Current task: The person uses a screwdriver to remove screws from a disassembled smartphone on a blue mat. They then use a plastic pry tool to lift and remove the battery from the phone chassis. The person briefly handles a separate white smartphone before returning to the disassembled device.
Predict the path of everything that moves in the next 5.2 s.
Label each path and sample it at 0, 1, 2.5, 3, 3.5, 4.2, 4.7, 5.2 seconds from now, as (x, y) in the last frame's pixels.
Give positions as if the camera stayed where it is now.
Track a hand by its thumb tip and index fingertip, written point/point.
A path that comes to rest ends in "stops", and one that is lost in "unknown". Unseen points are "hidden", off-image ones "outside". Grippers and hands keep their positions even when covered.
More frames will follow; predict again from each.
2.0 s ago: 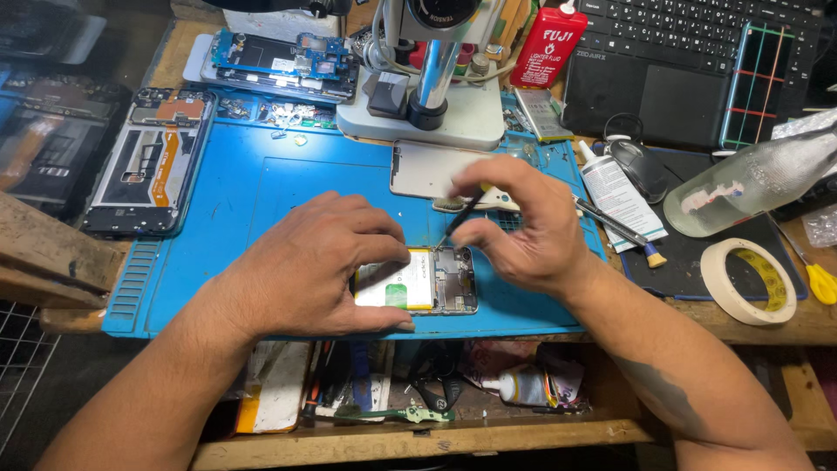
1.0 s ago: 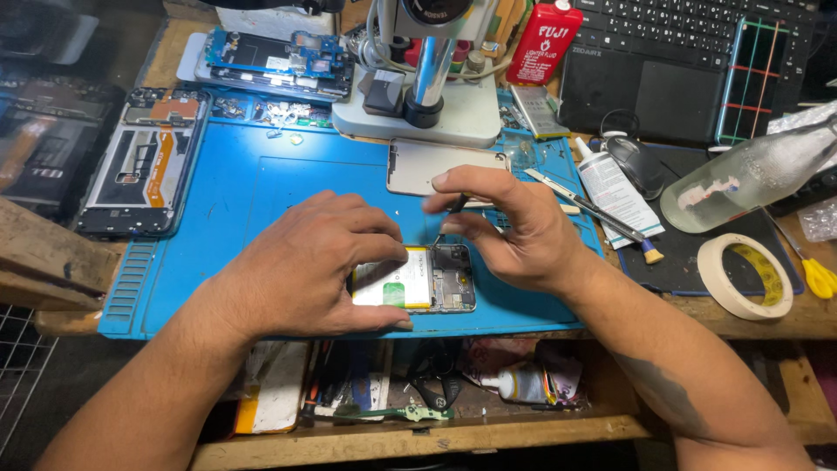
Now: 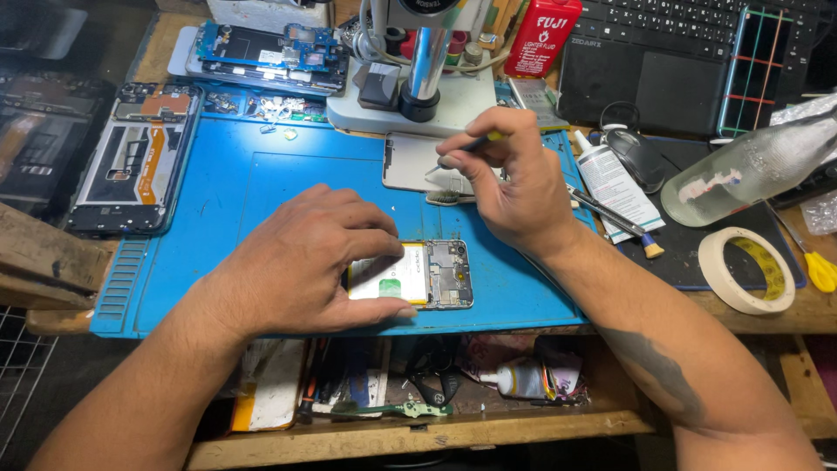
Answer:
black precision screwdriver with yellow cap: (466, 153) (463, 224) (606, 227) (592, 246) (590, 278) (585, 317) (489, 299) (478, 292)
left hand: (403, 311)/(387, 264) (405, 244)/(389, 240) (392, 318)/(412, 221) (392, 316)/(408, 219) (395, 318)/(407, 217) (392, 320)/(405, 219) (395, 317)/(411, 227) (393, 318)/(403, 232)
right hand: (457, 155)/(479, 129) (451, 241)/(487, 210) (596, 245)/(660, 185) (591, 267)/(640, 212) (589, 296)/(634, 249) (579, 337)/(620, 294) (493, 308)/(518, 274) (477, 305)/(499, 265)

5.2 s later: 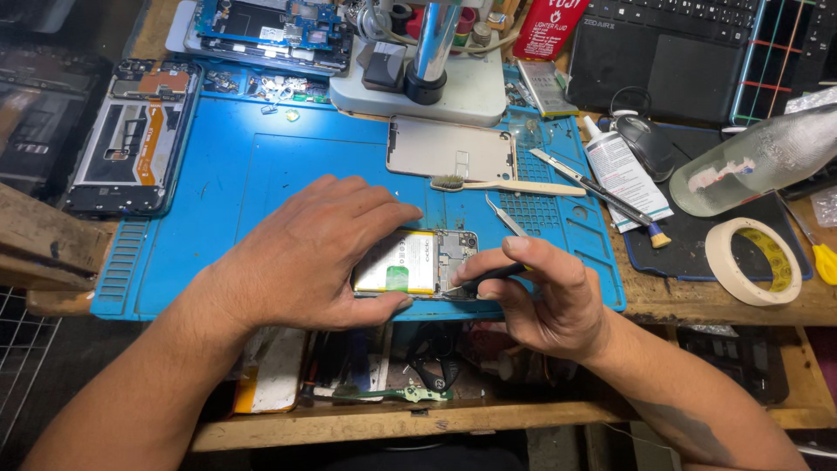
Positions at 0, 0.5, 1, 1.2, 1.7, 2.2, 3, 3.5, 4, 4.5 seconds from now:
black precision screwdriver with yellow cap: (487, 276) (456, 268) (466, 274) (460, 268) (457, 281) (454, 277) (456, 277) (457, 276) (458, 282) (467, 274)
right hand: (485, 290)/(510, 248) (462, 290)/(450, 245) (454, 294)/(460, 249) (472, 290)/(467, 248) (445, 299)/(453, 258) (462, 299)/(454, 251) (456, 293)/(450, 266) (470, 292)/(454, 257) (475, 289)/(472, 260) (470, 287)/(472, 256)

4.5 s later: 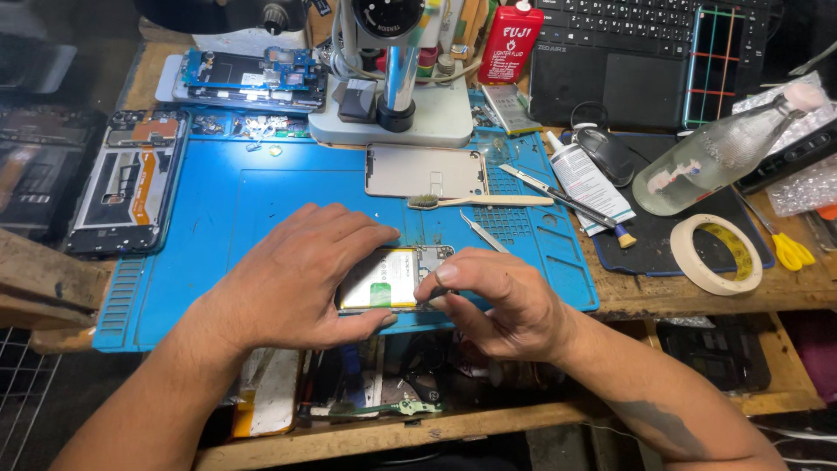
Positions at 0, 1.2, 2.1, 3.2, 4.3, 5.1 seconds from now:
black precision screwdriver with yellow cap: (435, 293) (436, 296) (465, 273) (479, 269) (480, 275) (476, 277)
left hand: (383, 319)/(390, 238) (382, 322)/(389, 241) (383, 319)/(391, 231) (383, 320)/(393, 227) (387, 327)/(399, 230) (435, 355)/(444, 313)
right hand: (441, 305)/(435, 276) (441, 307)/(436, 278) (454, 291)/(480, 240) (478, 284)/(497, 236) (473, 294)/(489, 244) (471, 291)/(486, 257)

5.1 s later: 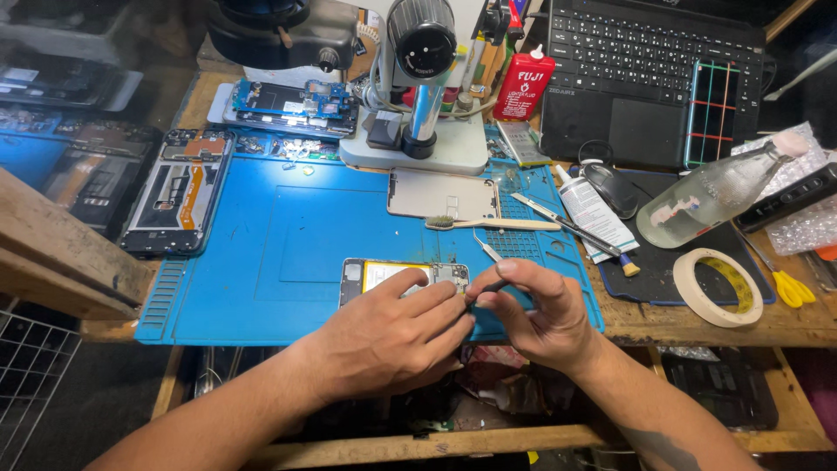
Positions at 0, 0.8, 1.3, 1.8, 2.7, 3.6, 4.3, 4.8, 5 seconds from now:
black precision screwdriver with yellow cap: (492, 287) (514, 270) (502, 269) (496, 271) (513, 254) (555, 269) (495, 240) (492, 243) (489, 244)
left hand: (451, 358)/(462, 318) (451, 347)/(464, 303) (445, 345)/(461, 316) (451, 357)/(428, 336) (457, 346)/(442, 271) (409, 326)/(413, 256) stops
right hand: (486, 301)/(503, 267) (504, 283)/(537, 238) (494, 282)/(518, 241) (492, 284)/(509, 243) (498, 266)/(529, 229) (537, 273)/(593, 252) (487, 254)/(507, 208) (480, 254)/(499, 209) (480, 256)/(491, 219)

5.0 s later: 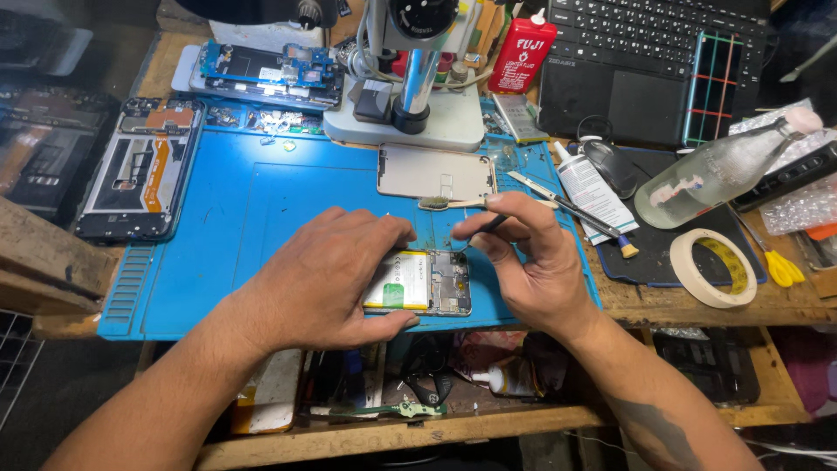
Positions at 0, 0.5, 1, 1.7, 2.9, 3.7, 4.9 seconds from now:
opened white smartphone with exposed battery: (405, 281) (367, 269) (371, 271) (370, 268) (408, 256) (403, 232) (393, 244)
black precision screwdriver with yellow cap: (488, 226) (571, 197) (504, 218) stops
cream toothbrush: (481, 203) (481, 203) (481, 203) (562, 144) (546, 183) stops
left hand: (408, 321)/(405, 242) (368, 307)/(366, 218) (381, 317)/(386, 204) (377, 306)/(385, 189) (396, 304)/(383, 202) (366, 254)/(366, 223) (368, 263)/(379, 240)
right hand: (478, 240)/(492, 200) (543, 211)/(567, 154) (490, 221)/(497, 205) (570, 147)/(580, 145) (431, 267)/(420, 233) (441, 242)/(436, 218) (431, 245)/(429, 236)

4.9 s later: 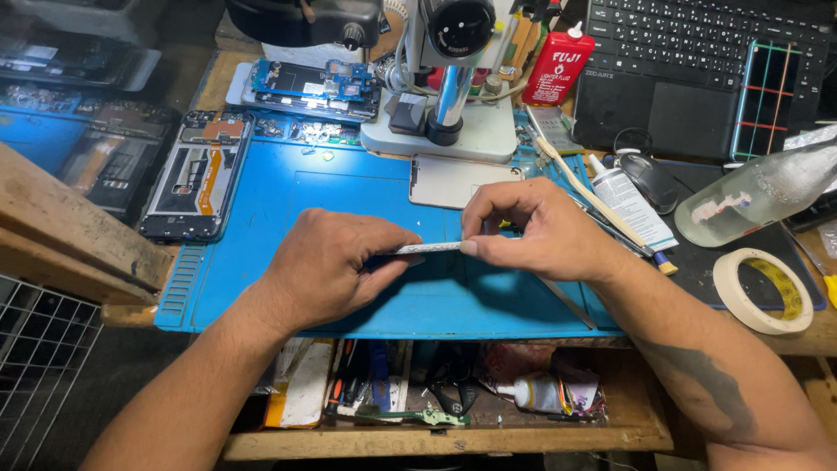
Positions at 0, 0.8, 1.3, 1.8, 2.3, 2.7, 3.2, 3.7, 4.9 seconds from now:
opened white smartphone with exposed battery: (432, 249) (428, 262) (447, 267) (422, 244) (437, 273) (441, 273) (438, 272) (419, 271) (398, 259)
small white SIM card tray: (483, 193) (483, 193) (483, 193) (483, 193) (483, 193) (482, 192) (511, 167) (522, 229) (503, 271)
left hand: (407, 266)/(418, 244) (408, 277)/(419, 253) (419, 296)/(421, 265) (401, 234)/(392, 218) (428, 315)/(425, 264) (429, 314)/(425, 261) (428, 310)/(429, 254) (409, 310)/(405, 234) (386, 290)/(368, 239)
right hand: (469, 251)/(467, 243) (440, 265)/(443, 250) (533, 164)/(543, 150) (513, 186)/(511, 170) (504, 199)/(487, 183) (486, 202)/(481, 186) (509, 167)/(512, 152) (534, 221)/(528, 209) (544, 200)/(546, 186)

